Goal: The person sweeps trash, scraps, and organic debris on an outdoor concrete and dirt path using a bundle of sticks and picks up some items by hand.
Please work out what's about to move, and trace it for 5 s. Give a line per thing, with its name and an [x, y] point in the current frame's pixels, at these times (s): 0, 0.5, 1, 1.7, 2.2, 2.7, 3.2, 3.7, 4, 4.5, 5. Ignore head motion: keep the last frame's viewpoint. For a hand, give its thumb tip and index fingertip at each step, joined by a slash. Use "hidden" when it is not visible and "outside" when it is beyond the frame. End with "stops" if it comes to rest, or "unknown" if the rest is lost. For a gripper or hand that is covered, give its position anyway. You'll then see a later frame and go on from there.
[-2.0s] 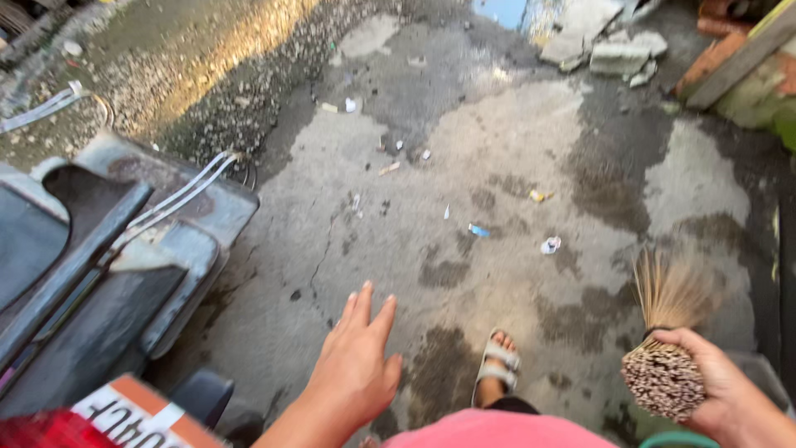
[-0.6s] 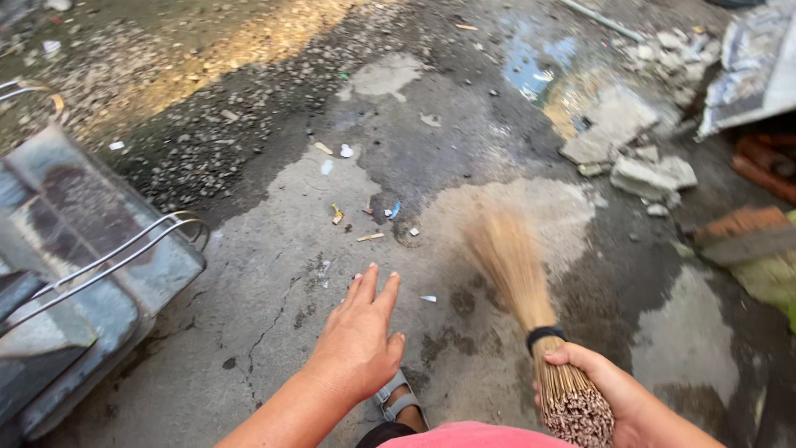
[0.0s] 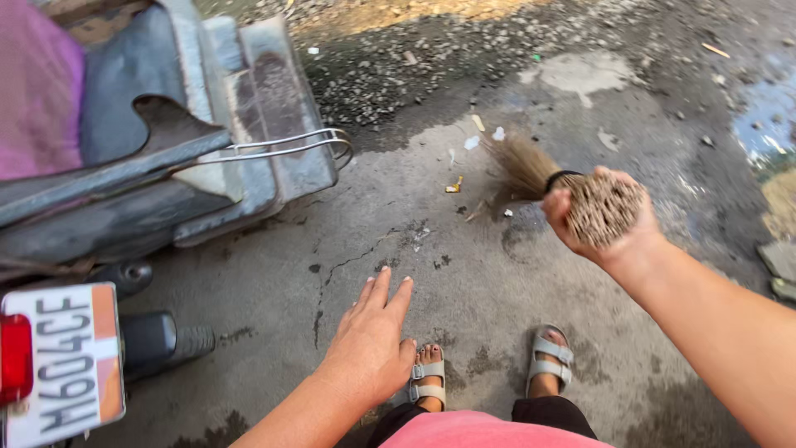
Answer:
stick broom with black band: [562, 185] [532, 299] [632, 157] [647, 121] [540, 103] outside outside outside outside outside outside
white paper scrap: [499, 133] [499, 133] [499, 133] [499, 133] [499, 133] [499, 133] [499, 133] [499, 133] [533, 51] outside outside
left hand: [408, 345]/[404, 276] [530, 334]/[492, 266] [565, 343]/[512, 284] [563, 258]/[518, 202] [490, 128]/[461, 80] [523, 99]/[482, 70] [551, 21]/outside [542, 7]/outside outside outside outside
right hand: [599, 173]/[566, 186] [552, 272]/[546, 312] [633, 177]/[635, 195] [669, 117]/[646, 149] [557, 74]/[549, 101] outside/[605, 22] outside outside/[634, 0] outside outside outside

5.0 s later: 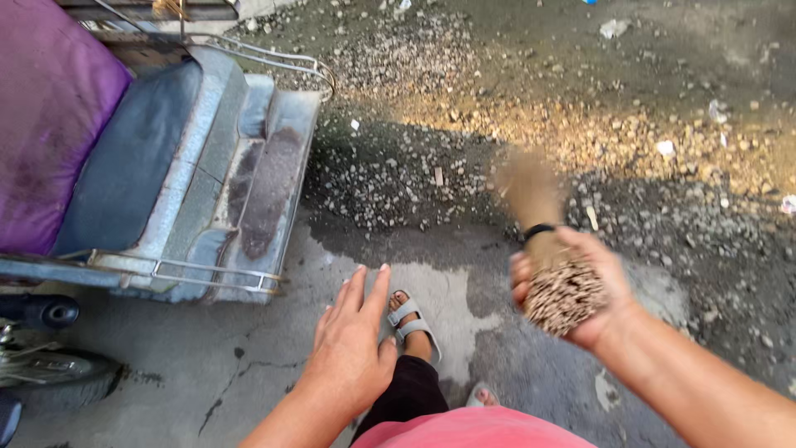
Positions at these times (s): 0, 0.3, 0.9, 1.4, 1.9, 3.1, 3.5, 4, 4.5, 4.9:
stick broom with black band: [542, 239] [400, 199] [445, 96] [534, 49] [468, 33] outside outside outside outside outside
left hand: [387, 343]/[380, 265] [351, 239]/[349, 168] [328, 134]/[323, 77] [347, 83]/[338, 34] [411, 8]/outside outside outside outside outside outside
right hand: [558, 230]/[523, 255] [415, 181]/[406, 207] [458, 87]/[440, 114] [552, 34]/[531, 48] [495, 15]/[480, 45] outside outside outside outside outside

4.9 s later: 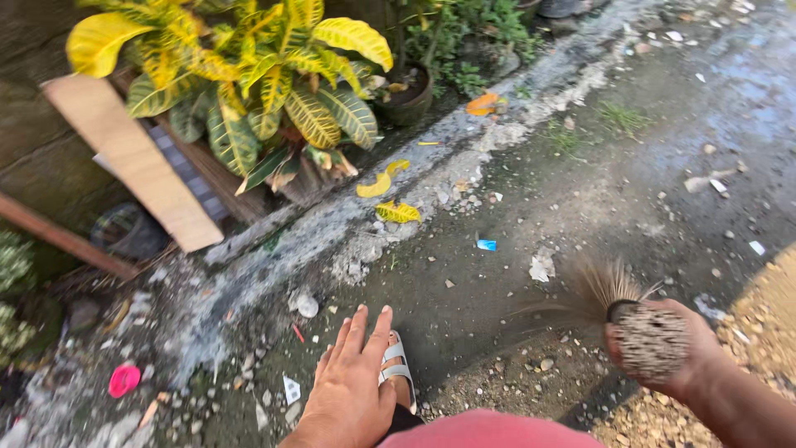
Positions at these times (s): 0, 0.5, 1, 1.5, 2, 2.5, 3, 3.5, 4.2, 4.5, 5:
stick broom with black band: [626, 314] [367, 225] [454, 185] [467, 157] [476, 87] [367, 121] [435, 64] [527, 123] [614, 158] [656, 126] [523, 35]
yellow leaf with green veins: [398, 213] [398, 213] [398, 213] [434, 181] [654, 163] stops
blue and white sachet: [486, 245] [486, 245] [486, 245] [486, 245] [486, 245] [486, 245] [486, 245] [486, 245] [546, 207] [640, 191] [782, 166]
left hand: [384, 388]/[382, 308] [323, 243]/[333, 188] [312, 217]/[325, 167] [339, 180]/[348, 134] [371, 138]/[372, 96] [309, 132]/[318, 98] [293, 132]/[308, 97] [355, 116]/[364, 80] [474, 88]/[498, 53] [469, 90]/[487, 58] [475, 54]/[488, 26]
right hand: [648, 312]/[618, 317] [387, 207]/[365, 248] [461, 184]/[447, 190] [489, 146]/[468, 149] [493, 77]/[461, 100] [385, 109]/[374, 113] [435, 63]/[424, 69] [541, 122]/[509, 132] [627, 152]/[601, 177] [655, 127]/[638, 143] [538, 32]/[515, 48]

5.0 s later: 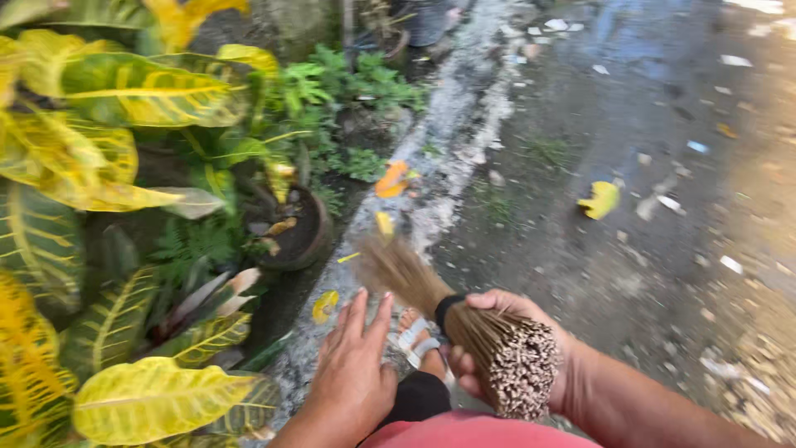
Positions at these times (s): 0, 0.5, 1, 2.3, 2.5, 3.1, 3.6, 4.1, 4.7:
stick broom with black band: [453, 314] [454, 132] [467, 136] outside outside outside outside outside outside
left hand: [385, 364]/[385, 290] [324, 292]/[324, 230] [380, 232]/[376, 179] [659, 138]/[700, 101] [750, 133]/outside outside outside outside outside
right hand: [475, 304]/[448, 346] [464, 129]/[446, 137] [489, 125]/[465, 141] outside outside outside outside outside outside

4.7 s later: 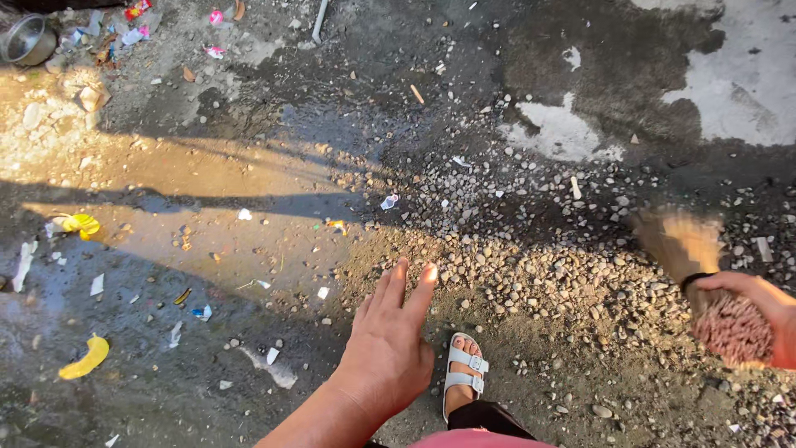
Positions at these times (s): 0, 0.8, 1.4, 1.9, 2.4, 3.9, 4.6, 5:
stick broom with black band: [699, 285] [553, 202] [422, 135] [270, 179] [299, 164] outside outside outside
flat wooden ice cream stick: [576, 188] [502, 176] [206, 234] stops
left hand: [418, 345]/[424, 269] [387, 252]/[392, 188] [315, 198]/[300, 141] [263, 211]/[227, 156] [266, 207]/[226, 157] [327, 22]/outside outside outside
right hand: [661, 277]/[664, 303] [545, 210]/[547, 237] [415, 150]/[422, 176] [287, 175]/[298, 201] [305, 157]/[319, 180] outside/[442, 1] outside outside

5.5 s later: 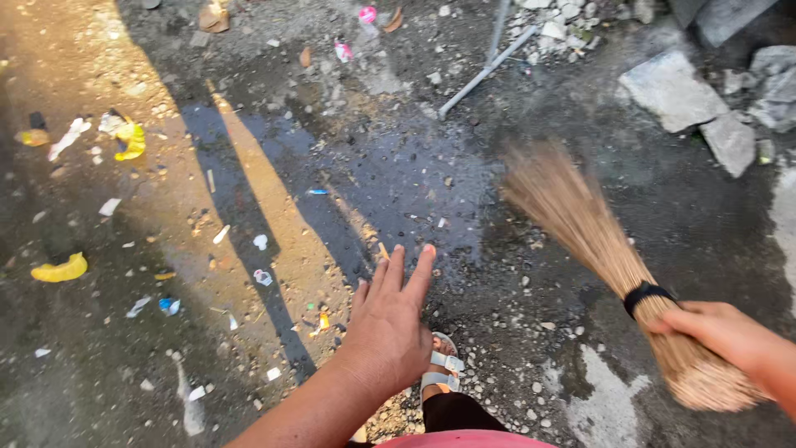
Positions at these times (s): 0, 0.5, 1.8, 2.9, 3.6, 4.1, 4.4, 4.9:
stick broom with black band: [648, 299] [525, 307] [282, 247] [174, 293] [191, 164] [254, 201] [255, 191] [231, 119]
crumpled white printed wrapper: [262, 276] [262, 276] [262, 276] [262, 276] [158, 224] [106, 203] stops
left hand: [418, 330]/[425, 243] [423, 346]/[423, 252] [199, 336]/[171, 271] [161, 324]/[76, 320] [221, 291]/[138, 307] [219, 286]/[137, 294] [222, 283]/[143, 284] [221, 248]/[144, 244]
right hand: [660, 320]/[666, 330] [550, 322]/[547, 346] [298, 258]/[300, 278] [176, 274]/[199, 296] [202, 164]/[226, 180] [258, 188]/[277, 205] [247, 167]/[280, 190] [237, 116]/[257, 130]

